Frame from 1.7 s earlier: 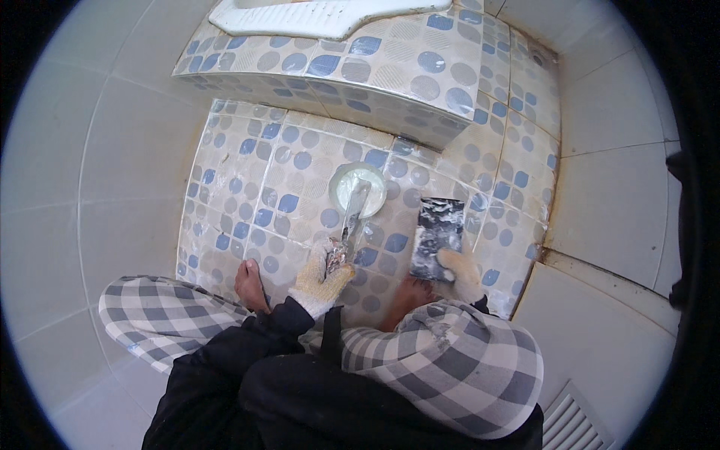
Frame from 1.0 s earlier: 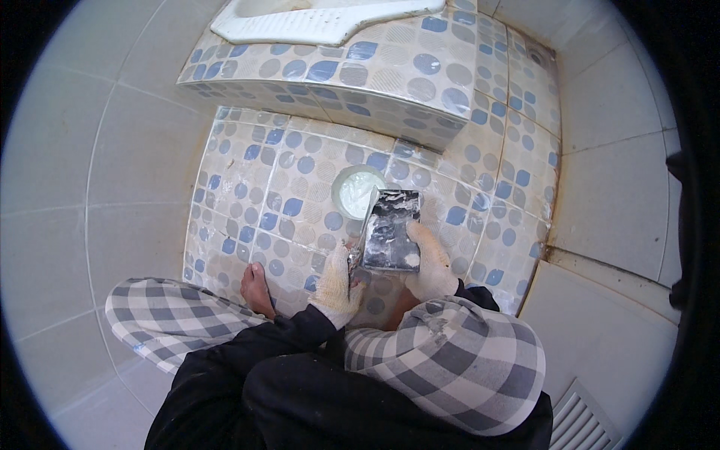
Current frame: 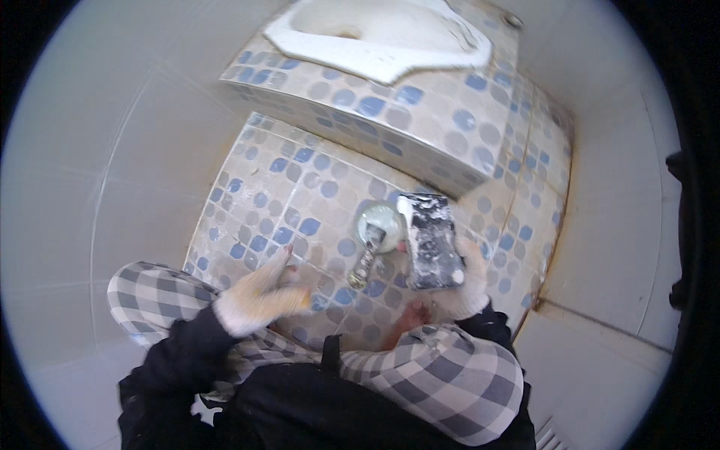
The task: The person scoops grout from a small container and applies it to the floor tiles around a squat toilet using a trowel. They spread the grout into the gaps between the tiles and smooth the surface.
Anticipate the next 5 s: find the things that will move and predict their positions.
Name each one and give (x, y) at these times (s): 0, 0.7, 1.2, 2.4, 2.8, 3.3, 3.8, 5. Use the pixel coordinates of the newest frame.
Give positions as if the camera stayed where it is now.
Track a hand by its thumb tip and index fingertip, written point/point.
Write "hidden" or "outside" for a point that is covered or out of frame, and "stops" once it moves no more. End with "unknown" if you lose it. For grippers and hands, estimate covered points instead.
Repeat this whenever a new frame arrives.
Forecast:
black rubber grout float: (431, 241) (291, 157) (311, 163) (282, 178) (397, 221) (412, 249) (291, 223) (267, 268)
grout-stained putty knife: (367, 256) (367, 256) (367, 256) (367, 256) (367, 256) (367, 256) (238, 260) (249, 276)
small green grout can: (379, 226) (379, 226) (379, 226) (379, 226) (379, 226) (379, 226) (252, 238) (243, 233)
left hand: (302, 295)/(298, 261) (159, 330)/(158, 325) (160, 323)/(162, 314) (164, 326)/(169, 315) (137, 323)/(150, 308) (274, 287)/(286, 302) (236, 264)/(248, 271) (251, 307)/(250, 282)
right hand: (459, 233)/(422, 225) (299, 176)/(292, 141) (314, 185)/(311, 159) (285, 198)/(285, 171) (400, 225)/(412, 206) (424, 252)/(425, 240) (300, 224)/(305, 217) (270, 269)/(282, 258)

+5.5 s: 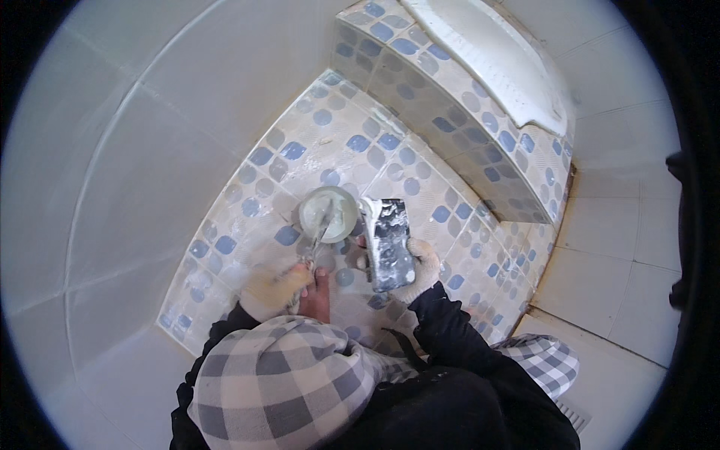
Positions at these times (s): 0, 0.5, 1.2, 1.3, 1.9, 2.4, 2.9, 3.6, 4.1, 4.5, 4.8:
black rubber grout float: (388, 244) (446, 177) (423, 157) (382, 128) (464, 198) (478, 202) (496, 229) (411, 150) (496, 243) (349, 214) (388, 246)
grout-stained putty knife: (314, 247) (297, 230) stops
left hand: (300, 275)/(302, 268) (311, 275)/(327, 277) (351, 307)/(350, 290) (359, 313)/(359, 296) (360, 319)/(360, 301) (357, 313)/(359, 289) (358, 313)/(363, 290) (298, 279)/(293, 274) (325, 261)/(319, 225) (343, 234)/(326, 195) (344, 243)/(319, 200)
right hand: (412, 240)/(380, 229) (446, 197)/(453, 162) (437, 188)/(429, 162) (386, 139)/(395, 123) (471, 221)/(463, 198) (483, 229)/(477, 203) (493, 242)/(492, 222) (423, 163)/(421, 155) (505, 241)/(499, 232) (378, 241)/(360, 225) (411, 271)/(390, 257)

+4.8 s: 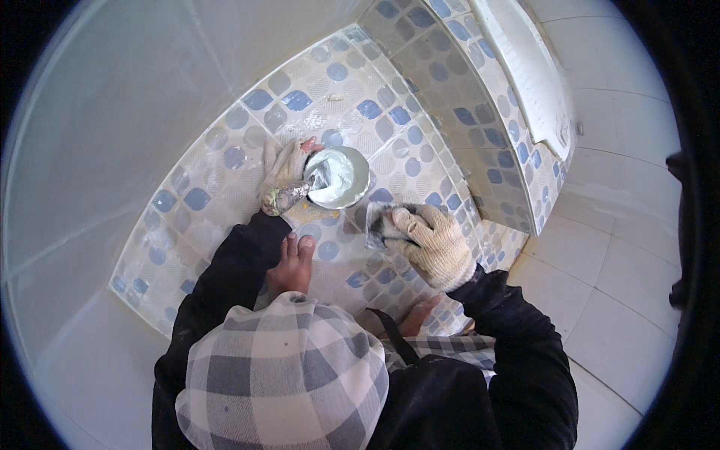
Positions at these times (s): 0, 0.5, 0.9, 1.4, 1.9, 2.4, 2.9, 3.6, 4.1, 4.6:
black rubber grout float: (388, 226) (407, 248) (438, 274) (413, 280) (476, 231) (446, 261) (384, 243) (437, 250) (384, 79) (355, 49)
small green grout can: (338, 177) (336, 180) (354, 189) (354, 189) (354, 189) (354, 189) (349, 191) (354, 196) (364, 210) (364, 210)
left hand: (330, 212)/(312, 161) (338, 218)/(313, 158) (300, 209)/(284, 172) (319, 206)/(280, 198) (277, 158)/(265, 183) (300, 205)/(306, 153) (327, 189)/(337, 153) (331, 201)/(342, 161) (341, 256)/(330, 191) (330, 255)/(314, 211)
right hand: (407, 257)/(390, 239) (415, 271)/(409, 241) (455, 273)/(439, 263) (410, 302)/(421, 266) (475, 237)/(479, 242) (465, 255)/(447, 242) (403, 281)/(386, 256) (459, 255)/(445, 244) (398, 109)/(392, 81) (364, 55)/(369, 40)

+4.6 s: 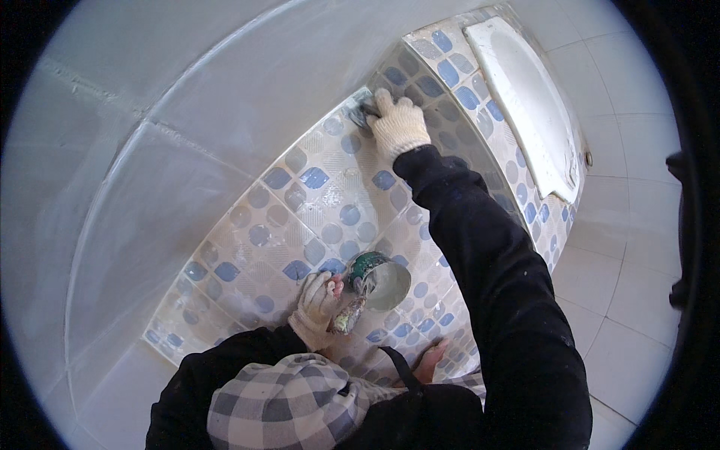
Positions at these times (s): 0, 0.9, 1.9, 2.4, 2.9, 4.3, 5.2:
black rubber grout float: (366, 115) (446, 328) (422, 337) (421, 336) (420, 336) (429, 330) (433, 330)
grout-stained putty knife: (356, 305) (362, 312) (363, 317) (357, 323) (374, 309) (381, 309) (369, 315)
left hand: (351, 318)/(335, 281) (361, 301)/(351, 315) (331, 343)/(334, 325) (332, 344)/(330, 330) (357, 296)/(364, 304) (360, 309)/(362, 315) (328, 335)/(335, 312)
right hand: (375, 122)/(378, 104) (461, 342)/(459, 319) (446, 336)/(428, 326) (444, 332)/(425, 324) (442, 337)/(426, 328) (449, 337)/(436, 323) (453, 333)/(440, 324)

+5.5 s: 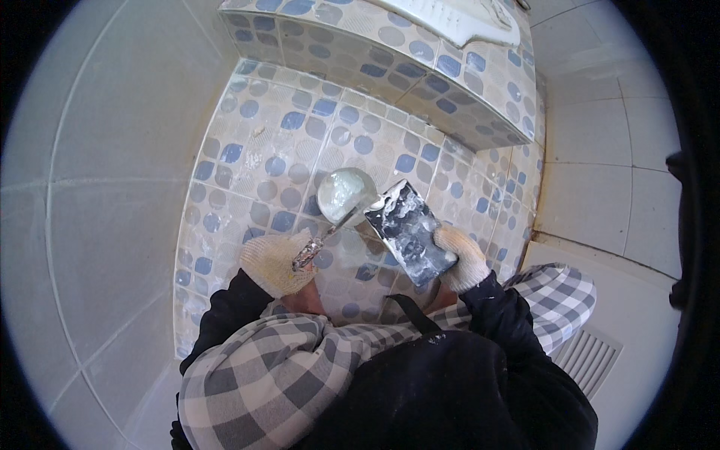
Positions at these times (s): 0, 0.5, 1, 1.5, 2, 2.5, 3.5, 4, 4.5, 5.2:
black rubber grout float: (411, 233) (460, 175) (410, 134) (419, 157) (401, 131) (464, 195) (426, 225) (412, 233) (414, 230) (403, 125)
grout-stained putty knife: (325, 237) (333, 212) (326, 215) (326, 215) (326, 215) (320, 222) (330, 214) (334, 234) (327, 236) (321, 219)
left hand: (313, 270)/(308, 248) (294, 201)/(329, 212) (300, 234)/(334, 243) (313, 249)/(332, 244) (294, 237)/(324, 244) (310, 225)/(321, 237) (321, 238)/(323, 236) (316, 268)/(315, 251) (313, 265)/(308, 250) (292, 227)/(327, 231)
right hand: (441, 231)/(422, 221) (453, 184)/(475, 167) (397, 150)/(416, 127) (425, 183)/(418, 153) (417, 152)/(401, 135) (482, 195)/(473, 190) (455, 224)/(431, 217) (436, 223)/(422, 222) (440, 223)/(423, 218) (386, 142)/(414, 119)

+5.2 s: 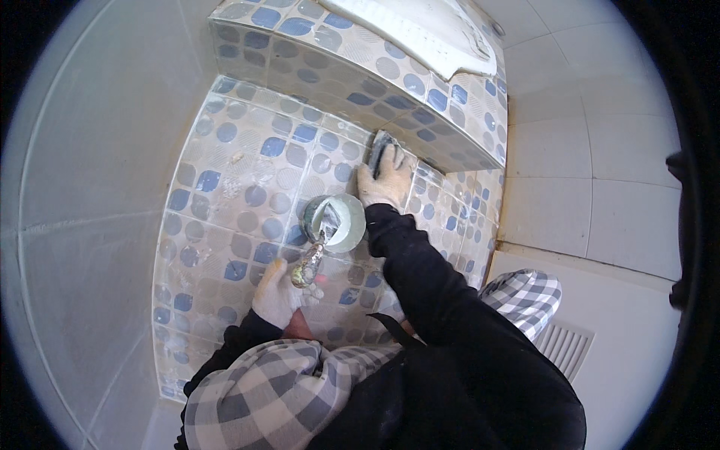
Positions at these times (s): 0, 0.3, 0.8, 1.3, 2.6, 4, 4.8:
black rubber grout float: (382, 152) (390, 175) (313, 125) (428, 181) (402, 242) (541, 224) (470, 201)
left hand: (277, 258)/(311, 260) (296, 281)/(317, 283) (292, 279)/(309, 283) (282, 268)/(307, 278) (313, 251)/(315, 236) (227, 254)/(235, 250) (397, 373)/(366, 325)
right hand: (365, 169)/(392, 146) (385, 196)/(390, 169) (326, 145)/(319, 129) (438, 202)/(431, 186) (430, 237)/(405, 231) (551, 231)/(542, 205) (477, 217)/(469, 203)

